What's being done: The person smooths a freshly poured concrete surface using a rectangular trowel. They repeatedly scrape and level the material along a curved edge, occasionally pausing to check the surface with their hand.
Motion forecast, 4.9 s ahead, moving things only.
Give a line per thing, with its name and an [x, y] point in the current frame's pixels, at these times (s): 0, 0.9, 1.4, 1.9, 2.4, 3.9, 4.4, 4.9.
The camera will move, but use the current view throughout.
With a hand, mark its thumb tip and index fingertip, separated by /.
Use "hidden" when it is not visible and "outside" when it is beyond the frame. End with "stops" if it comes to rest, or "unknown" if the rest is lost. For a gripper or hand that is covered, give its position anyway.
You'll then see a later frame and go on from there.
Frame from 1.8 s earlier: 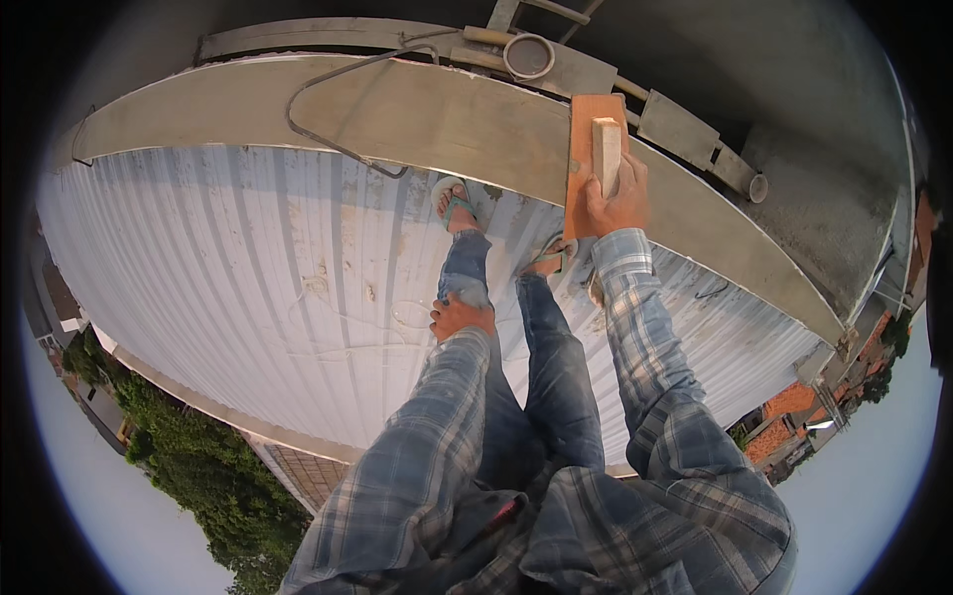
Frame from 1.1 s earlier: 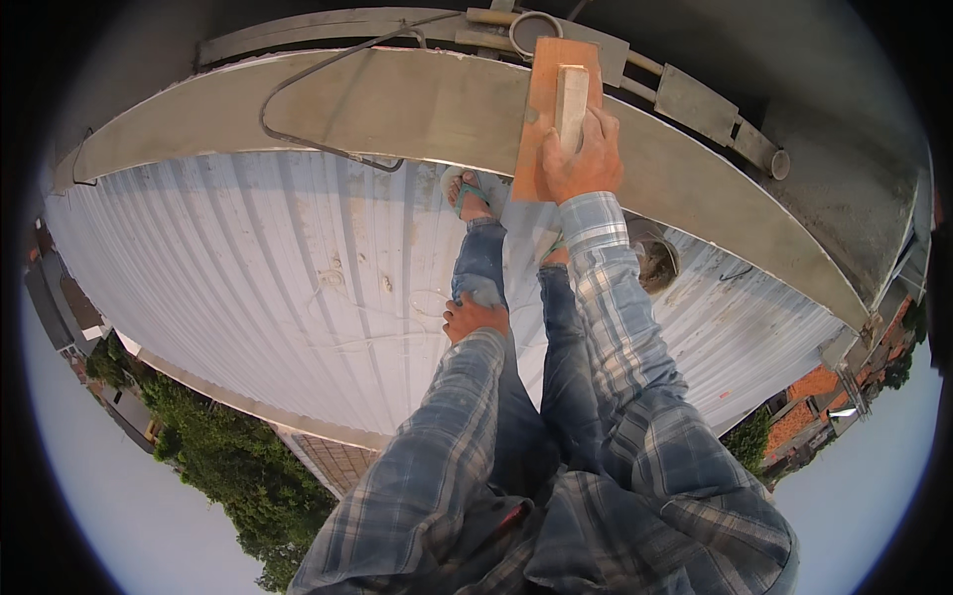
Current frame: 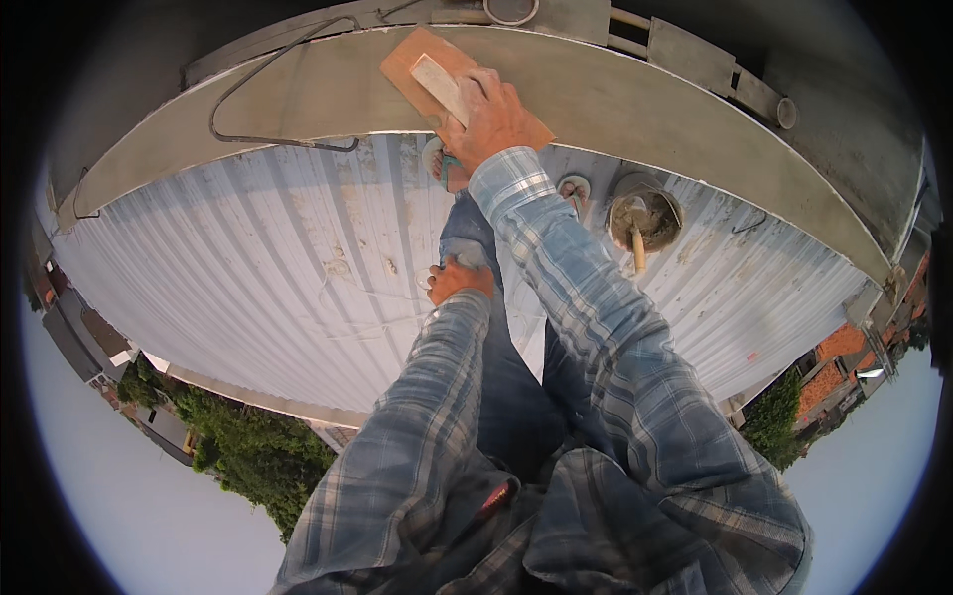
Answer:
orange rectangular trowel with wooden handle: [454, 98] [636, 131] [697, 180] [703, 174] [673, 127] [493, 110] [741, 267] [555, 327]
left hand: [480, 272]/[450, 265] [478, 274]/[449, 269] [474, 268]/[446, 262] [475, 269]/[448, 263] [478, 270]/[450, 262] [468, 266]/[440, 253] [472, 265]/[456, 255] [619, 157]/[646, 138]
right hand: [473, 125]/[486, 86] [633, 149]/[636, 122] [685, 190]/[685, 163] [696, 182]/[707, 162] [653, 131]/[679, 118] [523, 128]/[543, 98] [738, 272]/[738, 261] [558, 327]/[547, 323]

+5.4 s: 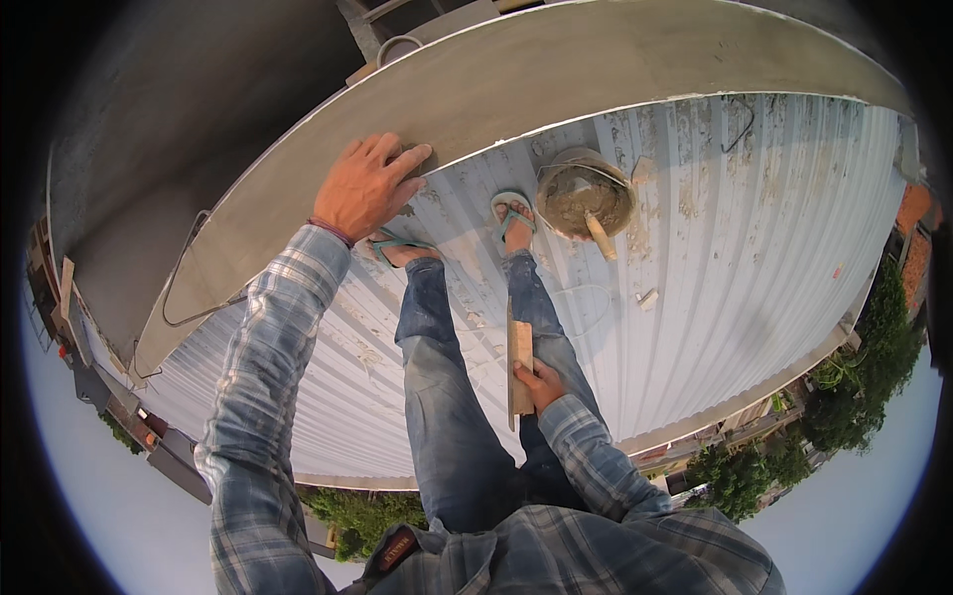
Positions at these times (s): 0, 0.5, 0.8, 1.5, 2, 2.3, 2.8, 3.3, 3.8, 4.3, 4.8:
left hand: [416, 183]/[429, 147] [421, 179]/[425, 146] [430, 178]/[426, 145] [429, 180]/[436, 144] [446, 176]/[433, 145] [451, 163]/[426, 143] [432, 170]/[436, 140] [452, 160]/[435, 138] [420, 163]/[412, 141] [462, 220]/[455, 169] [429, 199]/[414, 152]

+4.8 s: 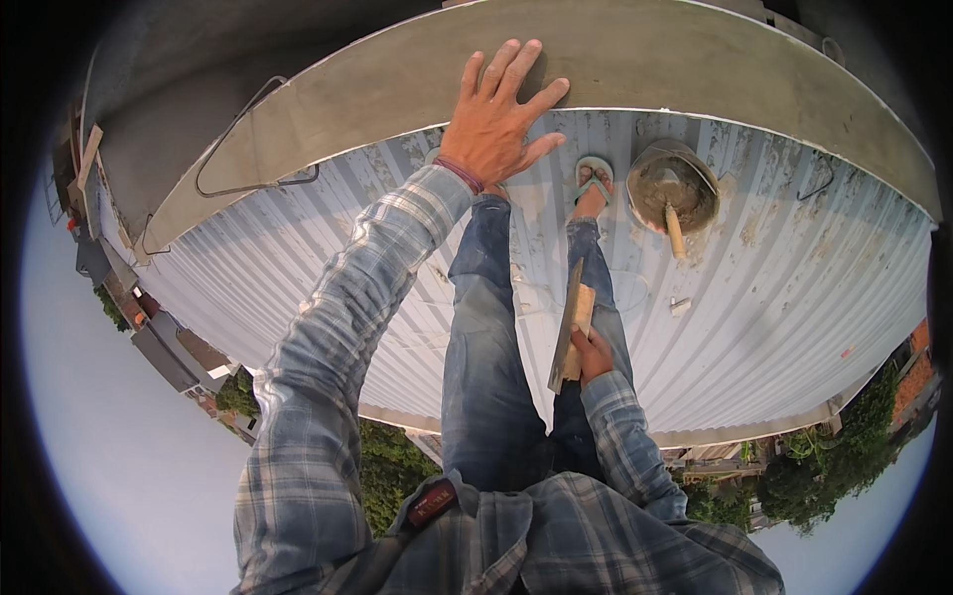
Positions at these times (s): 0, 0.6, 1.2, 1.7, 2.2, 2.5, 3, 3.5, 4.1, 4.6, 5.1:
orange rectangular trowel with wooden handle: [572, 327] [571, 328] [572, 327] [572, 328] [573, 327] [570, 328] [646, 244] [666, 240] [613, 180] [579, 182] [578, 215]
left hand: [560, 135]/[565, 83] [573, 123]/[560, 84] [540, 105]/[543, 78] [552, 104]/[551, 64] [537, 97]/[536, 72] [525, 100]/[536, 78] [526, 82]/[525, 76] [518, 89]/[519, 83] [458, 272]/[453, 268] [503, 328]/[454, 303] [488, 294]/[453, 279]
right hand: [571, 327]/[564, 323] [570, 326]/[564, 322] [572, 327]/[565, 322] [573, 327]/[566, 322] [575, 327]/[567, 324] [568, 325]/[563, 321] [654, 238]/[651, 237] [675, 247]/[667, 237] [618, 212]/[645, 180] [583, 202]/[605, 170] [579, 241]/[602, 209]

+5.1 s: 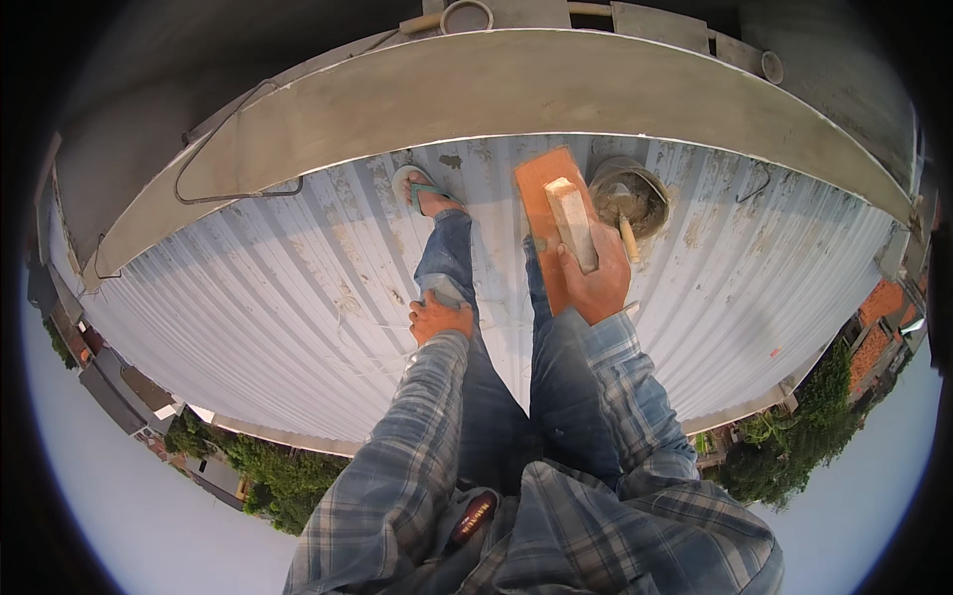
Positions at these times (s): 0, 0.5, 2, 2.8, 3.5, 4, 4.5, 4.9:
orange rectangular trowel with wooden handle: [563, 226] [545, 177] [639, 149] [568, 141] [517, 105] [611, 93] [555, 97] [601, 110]
left hand: [464, 308]/[428, 295] [455, 295]/[421, 284] [453, 293]/[424, 287] [448, 288]/[417, 279] [448, 286]/[417, 278] [449, 286]/[415, 278] [455, 288]/[424, 280] [456, 288]/[425, 283]
right hand: [565, 249]/[584, 219] [554, 203]/[569, 170] [655, 169]/[640, 131] [588, 165]/[566, 127] [530, 130]/[542, 91] [607, 103]/[631, 77] [562, 117]/[586, 84] [601, 122]/[622, 95]

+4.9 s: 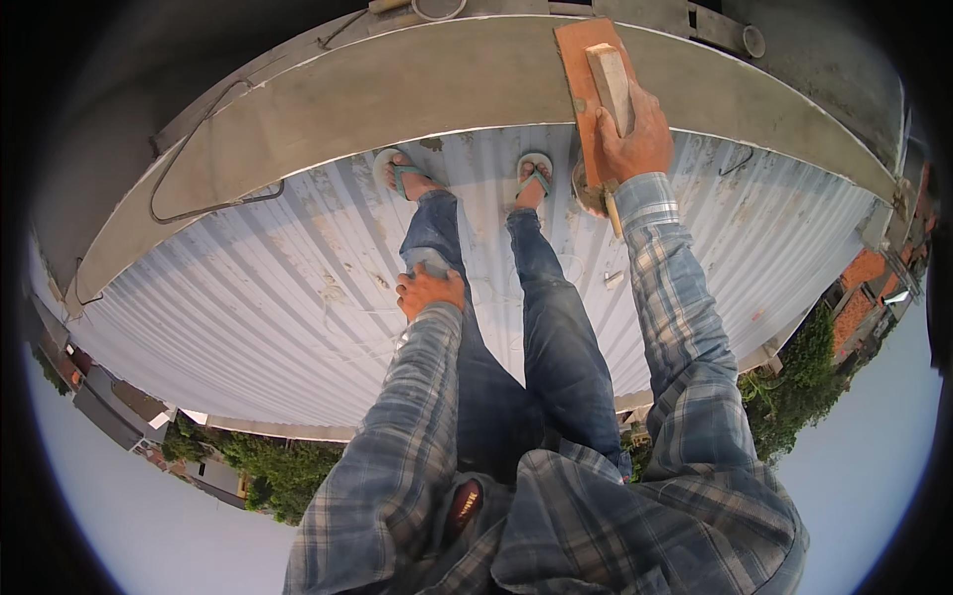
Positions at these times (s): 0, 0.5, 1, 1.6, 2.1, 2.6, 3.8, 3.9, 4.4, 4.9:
orange rectangular trowel with wooden handle: [600, 97] [544, 80] [581, 58] [560, 60] [553, 85] [569, 56] [464, 76] [559, 76] [592, 81] [611, 83]
right hand: [600, 109]/[621, 82] [556, 97]/[577, 61] [573, 68]/[601, 36] [555, 70]/[580, 38] [560, 99]/[581, 63] [578, 73]/[601, 41] [480, 99]/[485, 56] [571, 97]/[588, 61] [598, 105]/[620, 72] [618, 107]/[641, 79]

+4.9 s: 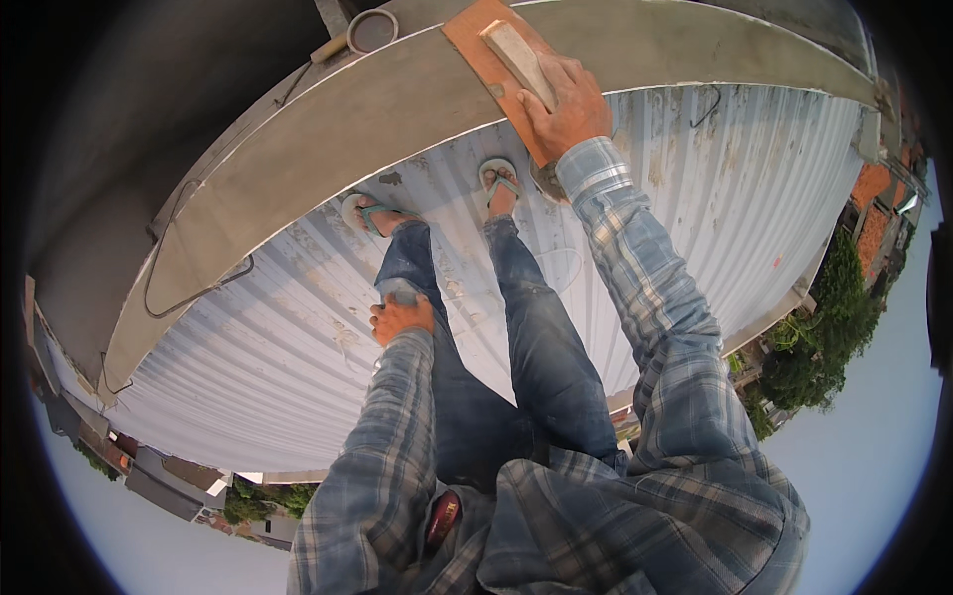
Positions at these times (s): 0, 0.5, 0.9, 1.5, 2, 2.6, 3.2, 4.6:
orange rectangular trowel with wooden handle: [509, 74] [408, 121] [504, 57] [494, 81] [441, 76] [541, 65] [561, 61] [581, 132]
left hand: [420, 301]/[388, 302] [426, 297]/[396, 300] [426, 301]/[399, 307] [425, 299]/[398, 305] [428, 299]/[398, 301] [425, 301]/[396, 305] [421, 300]/[394, 305] [547, 167]/[546, 164]
right hand: [525, 95]/[539, 58] [423, 142]/[420, 101] [496, 76]/[514, 38] [498, 90]/[513, 51] [464, 90]/[477, 48] [529, 84]/[547, 47] [562, 77]/[587, 45] [574, 157]/[606, 122]

